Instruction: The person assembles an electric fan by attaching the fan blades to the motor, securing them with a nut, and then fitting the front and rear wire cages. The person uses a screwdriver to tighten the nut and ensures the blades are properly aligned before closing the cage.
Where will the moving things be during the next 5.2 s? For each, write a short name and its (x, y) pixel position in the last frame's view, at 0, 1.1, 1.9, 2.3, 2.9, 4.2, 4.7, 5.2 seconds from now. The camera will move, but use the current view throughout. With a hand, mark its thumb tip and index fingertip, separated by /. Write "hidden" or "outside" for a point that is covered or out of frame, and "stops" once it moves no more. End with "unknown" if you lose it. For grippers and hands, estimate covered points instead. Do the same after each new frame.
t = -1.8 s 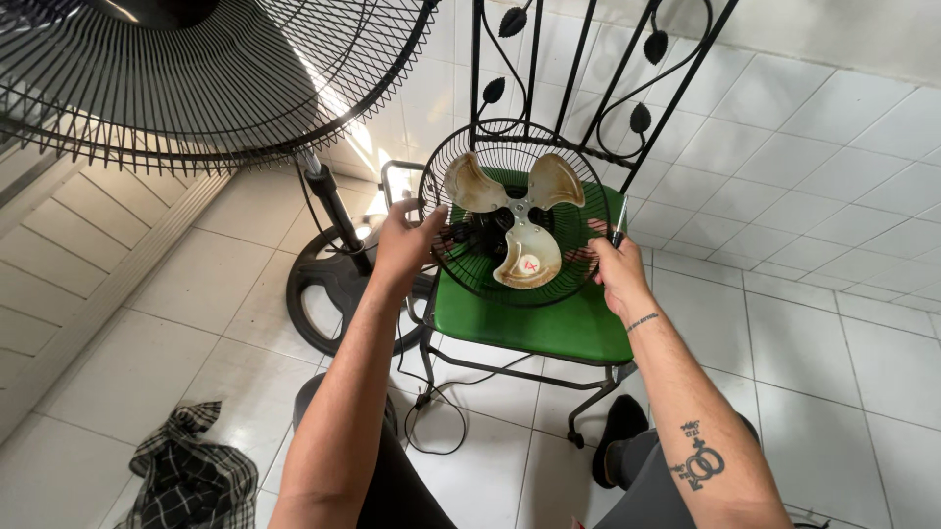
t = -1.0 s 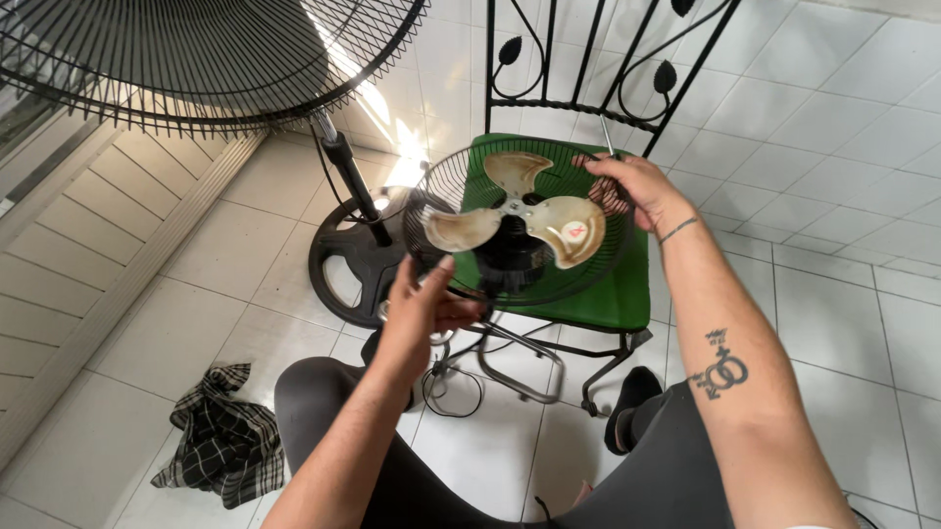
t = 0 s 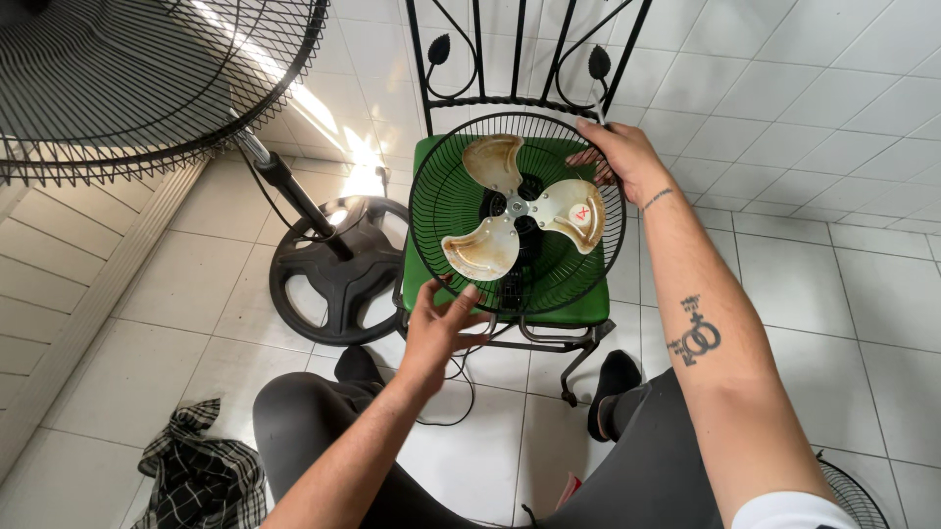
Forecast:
small three-blade fan with black rear cage: (518, 217) (525, 208) (525, 205) (530, 199) stops
black-handled screwdriver: (601, 121) (632, 180) (630, 201) (582, 205) (602, 194) (588, 155) (583, 154) (580, 148)
left hand: (470, 290)/(452, 279) (440, 244)/(436, 229) (475, 214)/(449, 166) (473, 216)/(454, 183) stops
right hand: (581, 122)/(576, 138) (619, 181)/(615, 194) (609, 199)/(624, 190) (568, 218)/(569, 207) (586, 198)/(597, 203) (579, 164)/(600, 165) (572, 166)/(594, 160) (571, 158)/(593, 151)

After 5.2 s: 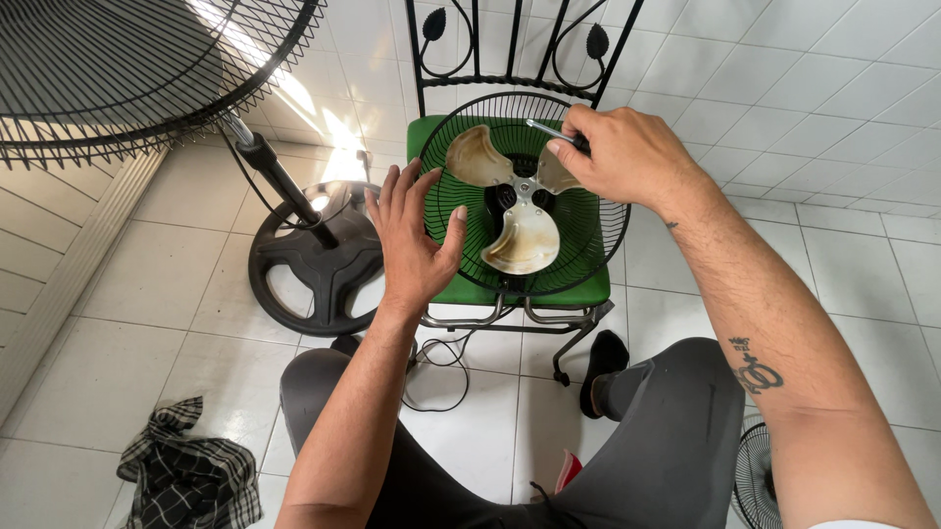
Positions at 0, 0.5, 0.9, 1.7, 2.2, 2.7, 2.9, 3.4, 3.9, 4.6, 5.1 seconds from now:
small three-blade fan with black rear cage: (523, 198) (523, 198) (523, 198) (506, 186) (506, 192) (497, 177) (493, 177) (495, 180) (492, 172) (482, 166) (484, 163)
black-handled screwdriver: (565, 138) (556, 144) (559, 141) (541, 158) (511, 147) (553, 115) (550, 115) (556, 118) (571, 106) (525, 109) (532, 112)
right hand: (556, 149)/(578, 141) (547, 155)/(570, 167) (549, 150)/(570, 159) (534, 184)/(553, 167) (513, 163)/(515, 142) (518, 126)/(543, 126) (518, 122)/(546, 143) (516, 129)/(555, 127) (553, 111)/(568, 112) (520, 122)/(511, 83) (527, 117)/(522, 98)

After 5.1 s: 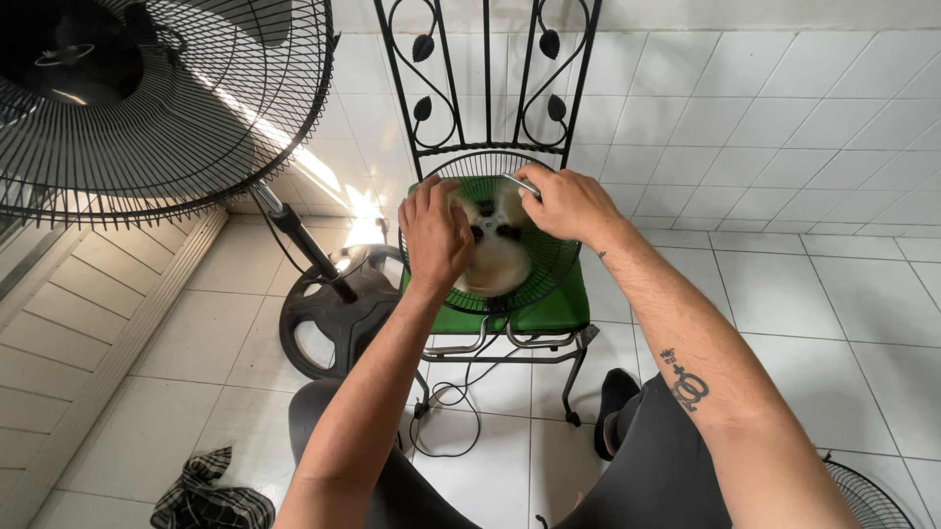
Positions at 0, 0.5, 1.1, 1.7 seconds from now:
small three-blade fan with black rear cage: (493, 232) (494, 242) (471, 260) (471, 260)
black-handled screwdriver: (528, 188) (531, 199) (675, 276) (714, 378)
left hand: (454, 206)/(451, 184) (518, 215)/(516, 201) (676, 251)/(677, 261) (726, 366)/(726, 378)
right hand: (523, 193)/(519, 177) (545, 201)/(531, 173) (692, 271)/(688, 262) (733, 522)/outside

